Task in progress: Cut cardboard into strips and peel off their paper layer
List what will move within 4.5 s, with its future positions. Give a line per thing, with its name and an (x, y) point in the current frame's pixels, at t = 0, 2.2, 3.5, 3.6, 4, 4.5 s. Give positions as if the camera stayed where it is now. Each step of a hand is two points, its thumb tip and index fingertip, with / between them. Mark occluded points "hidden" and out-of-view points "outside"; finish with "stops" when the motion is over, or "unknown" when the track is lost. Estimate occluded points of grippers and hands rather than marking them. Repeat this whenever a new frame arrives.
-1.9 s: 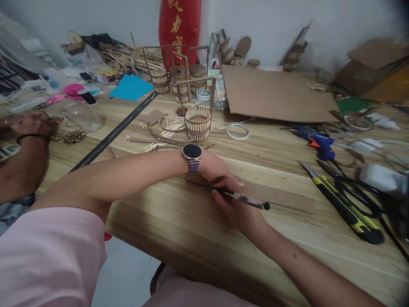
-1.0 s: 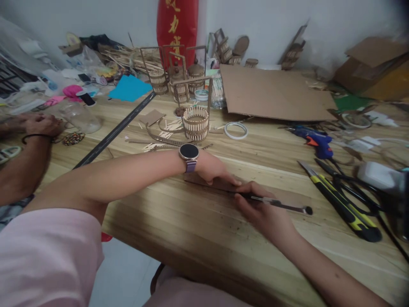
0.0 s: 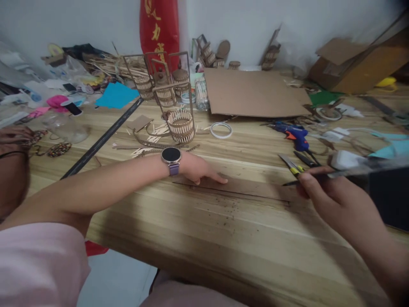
black and clear pen: (336, 174) (258, 163) stops
yellow and black utility knife: (302, 175) (312, 182) (306, 198) (304, 197) (298, 192) (249, 188)
long narrow cardboard strip: (233, 185) (234, 167) stops
wide cardboard piece: (233, 197) (237, 187) (235, 189) (235, 189) (234, 187) (232, 186)
left hand: (197, 181)/(225, 185) (226, 195)/(218, 185) (227, 206)/(218, 187) (227, 205)/(218, 187) (220, 196)/(218, 182) (226, 199)/(227, 176)
right hand: (297, 173)/(304, 192) (302, 182)/(311, 180) (293, 200)/(283, 195) unknown

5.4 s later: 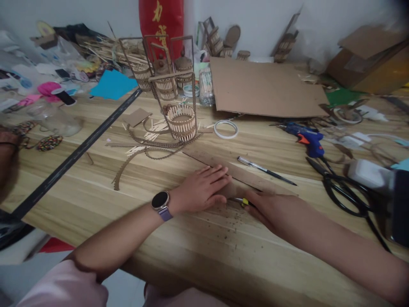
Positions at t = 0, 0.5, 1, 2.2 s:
yellow and black utility knife: (252, 205) (238, 200) (238, 200) (248, 206)
left hand: (228, 201)/(231, 178) (236, 175)/(236, 157) (236, 180)/(236, 161) (234, 184)/(230, 184)
right hand: (249, 205)/(248, 205) (263, 208)/(249, 205) (261, 207)/(246, 206) (269, 204)/(257, 209)

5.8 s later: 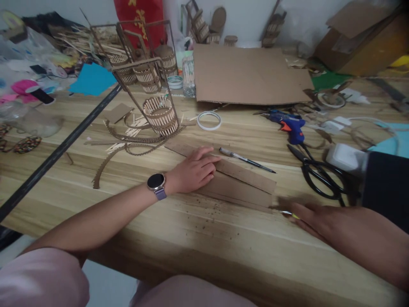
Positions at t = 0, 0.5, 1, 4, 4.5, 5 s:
yellow and black utility knife: hidden hidden (287, 208) (321, 228) (263, 221) (266, 212)
wide cardboard piece: (226, 188) (226, 188) (226, 187) (224, 187) (222, 199) (220, 195)
left hand: (213, 174)/(210, 176) (211, 174)/(210, 177) (214, 174)/(213, 176) (213, 173)/(210, 175) (217, 179)/(215, 180) (211, 174)/(214, 168)

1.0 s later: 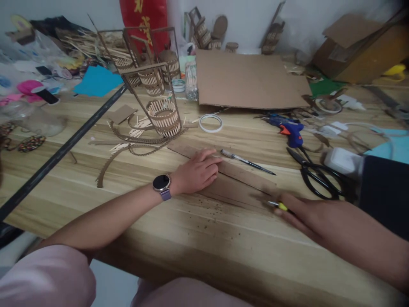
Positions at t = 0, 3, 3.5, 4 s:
yellow and black utility knife: (286, 210) (319, 230) (263, 222) (266, 213)
wide cardboard piece: (227, 188) (226, 188) (223, 200) (221, 196)
right hand: (278, 211)/(280, 213) (314, 222)/(308, 220) (253, 224)/(249, 204) (257, 212)/(256, 206)

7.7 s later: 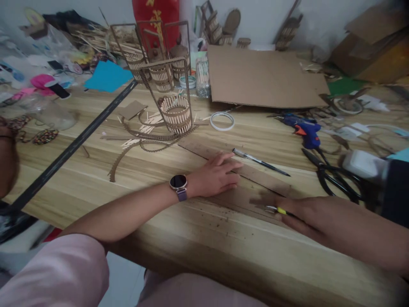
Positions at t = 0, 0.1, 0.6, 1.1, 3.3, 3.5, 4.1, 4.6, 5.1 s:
yellow and black utility knife: (286, 213) (279, 210) (237, 204) (236, 203) (288, 218) (278, 218) (268, 212) (258, 212) (253, 210)
wide cardboard piece: (235, 197) (235, 197) (225, 196) (225, 196) (234, 210) (237, 216) (222, 205) stops
left hand: (235, 186)/(231, 185) (235, 186)/(231, 185) (235, 185)/(231, 184) (235, 186)/(231, 184) (232, 231)/(223, 242) (226, 226)/(225, 216) (203, 207)/(211, 182) (238, 189)/(240, 167) (234, 188)/(236, 168)
right hand: (274, 211)/(267, 211) (272, 210)/(265, 211) (240, 203)/(241, 207) (242, 201)/(242, 206) (279, 217)/(278, 213) (270, 218)/(270, 216) (264, 215)/(269, 218) (261, 215)/(263, 219) (257, 212)/(258, 216)

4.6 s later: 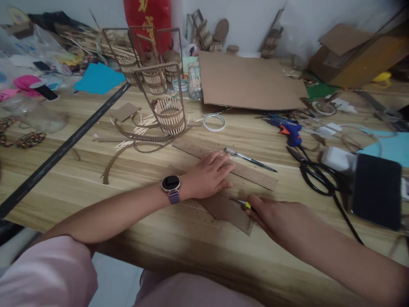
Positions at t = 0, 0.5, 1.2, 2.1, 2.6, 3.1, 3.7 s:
yellow and black utility knife: (251, 207) (246, 206) (238, 195) (249, 202) (265, 208) (284, 215) (246, 201)
left hand: (232, 185)/(232, 165) (228, 185)/(229, 166) (225, 177)/(226, 160) stops
right hand: (253, 210)/(255, 214) (250, 207)/(251, 210) (261, 202)/(244, 200) (270, 206)/(253, 207) unknown

